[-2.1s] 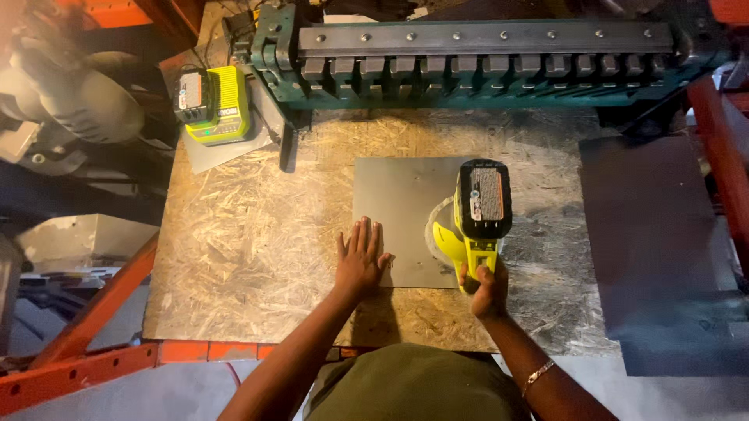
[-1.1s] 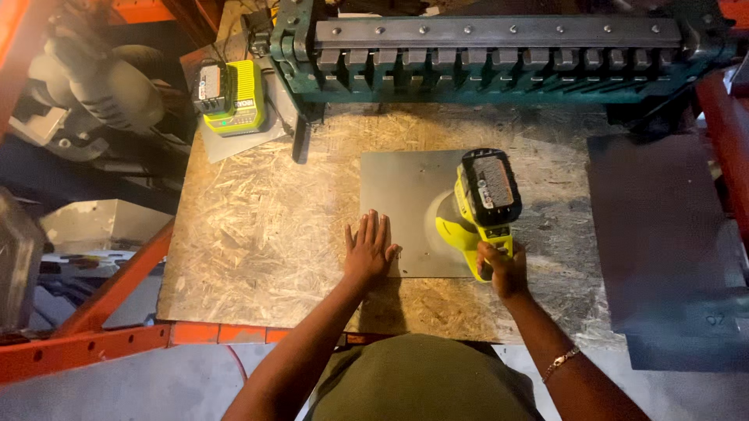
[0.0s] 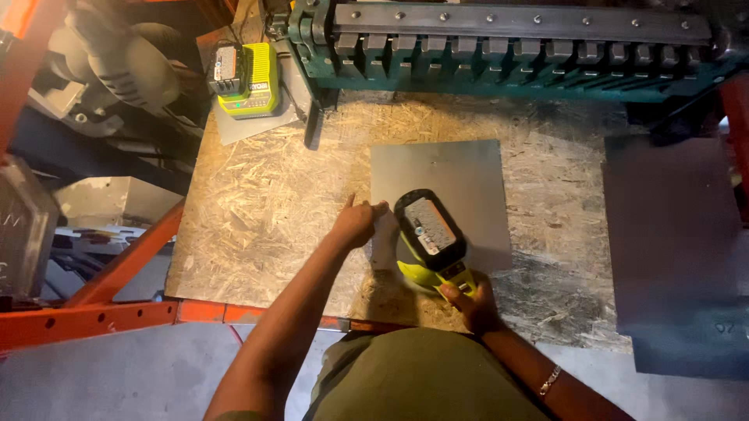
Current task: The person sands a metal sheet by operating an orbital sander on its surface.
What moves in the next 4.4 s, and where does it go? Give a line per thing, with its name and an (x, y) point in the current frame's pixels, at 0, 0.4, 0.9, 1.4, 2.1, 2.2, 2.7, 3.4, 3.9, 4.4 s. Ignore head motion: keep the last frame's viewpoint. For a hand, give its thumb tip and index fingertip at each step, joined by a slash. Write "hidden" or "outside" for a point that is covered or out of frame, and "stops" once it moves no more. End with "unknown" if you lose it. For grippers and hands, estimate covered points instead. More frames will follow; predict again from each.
yellow-green cordless orbital sander: (429, 246) (426, 247) (503, 240) (529, 234) (509, 246) (515, 246) (503, 197) (496, 153) (487, 169) (504, 232)
left hand: (367, 220)/(386, 207) (371, 219)/(381, 212) (415, 252)/(394, 212) (413, 250)/(401, 213) stops
right hand: (439, 287)/(450, 283) (423, 288)/(443, 280) (501, 272)/(501, 279) (519, 269)/(520, 285) (504, 285)/(503, 303) (508, 284)/(506, 302) (499, 223)/(502, 235) (492, 168)/(491, 190) (481, 193)/(483, 216) (501, 264)/(499, 283)

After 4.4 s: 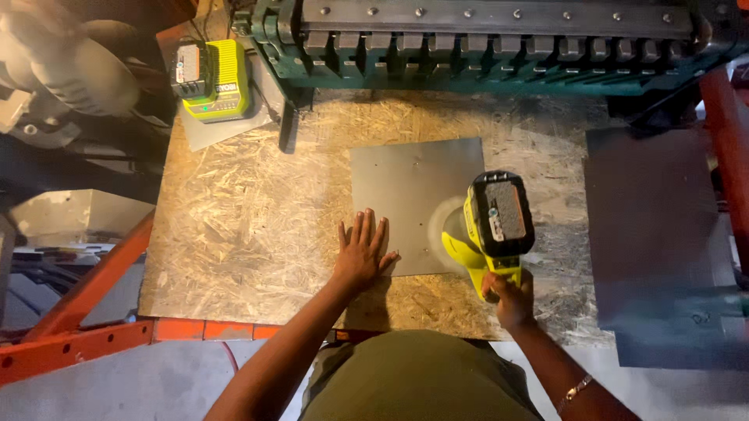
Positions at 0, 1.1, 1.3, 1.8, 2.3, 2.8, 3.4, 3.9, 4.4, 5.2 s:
yellow-green cordless orbital sander: (489, 235) (432, 175) (431, 175) (403, 175) (384, 161) (358, 165) (449, 160) (454, 154) (367, 151) (469, 157)
right hand: (487, 268)/(486, 287) (426, 201)/(435, 228) (423, 199)/(430, 227) (403, 199)/(415, 224) (383, 187)/(395, 207) (362, 190)/(380, 212) (445, 182)/(454, 190) (447, 175)/(451, 190) (367, 179)/(383, 204) (464, 177)/(472, 189)

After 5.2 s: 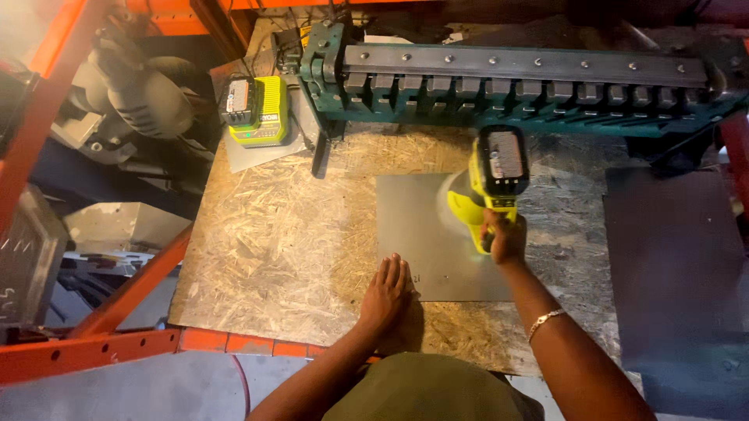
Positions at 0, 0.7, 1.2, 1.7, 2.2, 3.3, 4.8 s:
yellow-green cordless orbital sander: (491, 188) (457, 184) (405, 188) (412, 195) (478, 199) (423, 205) (462, 228)
left hand: (409, 291)/(405, 263) (413, 294)/(404, 263) (411, 295)/(404, 263) (409, 291)/(405, 262) (410, 293)/(404, 263) (408, 305)/(416, 280) (402, 300)/(410, 285)
right hand: (486, 207)/(494, 219) (447, 201)/(453, 226) (397, 214)/(409, 239) (413, 223)/(420, 237) (478, 218)/(483, 234) (422, 239)/(432, 256) (468, 257)/(475, 265)

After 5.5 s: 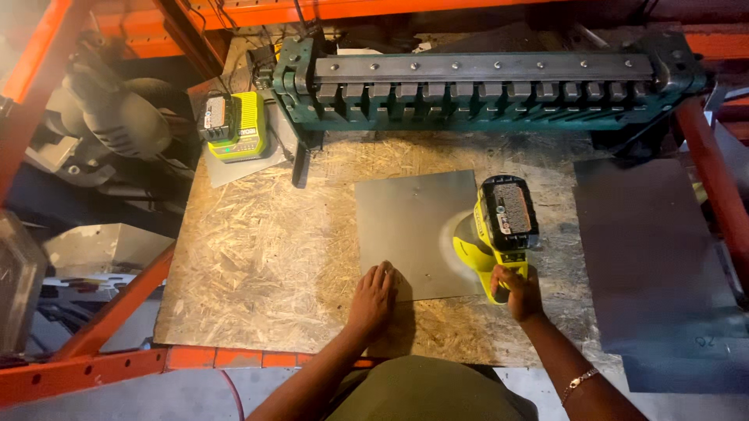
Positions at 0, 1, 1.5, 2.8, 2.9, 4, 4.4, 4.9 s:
yellow-green cordless orbital sander: (497, 237) (398, 231) (378, 243) (463, 250) (472, 249) (454, 259) (387, 260) (376, 280)
left hand: (395, 291)/(392, 272) (332, 281)/(329, 258) (318, 239)/(325, 223) (371, 224)/(384, 207) (371, 224)/(383, 207) (366, 229)/(383, 208) (362, 231)/(381, 207) (365, 234)/(386, 211)
right hand: (492, 262)/(494, 285) (400, 264)/(413, 268) (385, 274)/(399, 278) (473, 283)/(475, 288) (481, 281)/(484, 290) (464, 294)/(468, 299) (409, 285)/(416, 290) (387, 316)/(389, 305)

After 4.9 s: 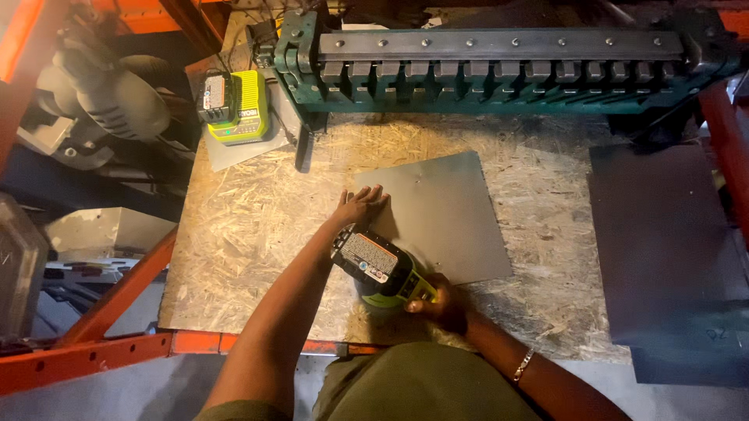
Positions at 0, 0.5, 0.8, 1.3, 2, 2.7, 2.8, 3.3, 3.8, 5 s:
yellow-green cordless orbital sander: (380, 270) (424, 260) (475, 253) (506, 247) (508, 242) (499, 218) (502, 214) (476, 184) (482, 169) (476, 170)
right hand: (392, 307)/(394, 296) (438, 300)/(449, 282) (490, 293)/(494, 290) (513, 284)/(517, 295) (513, 273)/(514, 291) (502, 250)/(511, 256) (504, 242)/(517, 247) (480, 207)/(485, 221) (480, 188)/(482, 209) (475, 188)/(479, 207)

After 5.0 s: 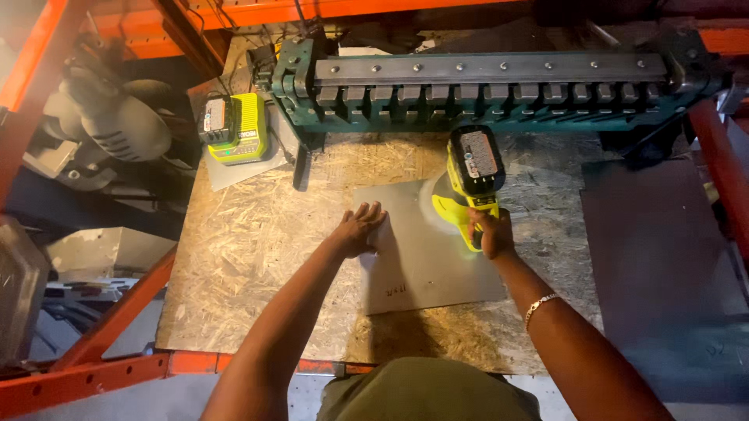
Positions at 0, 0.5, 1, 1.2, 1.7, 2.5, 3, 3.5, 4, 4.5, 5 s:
yellow-green cordless orbital sander: (469, 187) (436, 180) (458, 178) (468, 180) (447, 183) (446, 186) (422, 185) (390, 184) (366, 188) (424, 192) (474, 193)
left hand: (375, 250)/(387, 212) (376, 255)/(386, 213) (374, 253)/(386, 213) (373, 253)/(386, 212) (382, 259)/(391, 235) (392, 293)/(388, 255) (402, 298)/(391, 261) stops
right hand: (470, 205)/(474, 223) (435, 197)/(442, 216) (454, 196)/(459, 217) (465, 197)/(468, 218) (449, 204)/(453, 225) (446, 204)/(453, 226) (423, 205)/(435, 215) (392, 204)/(404, 212) (368, 211)/(384, 233) (427, 213)/(438, 217) (476, 213)/(482, 223)

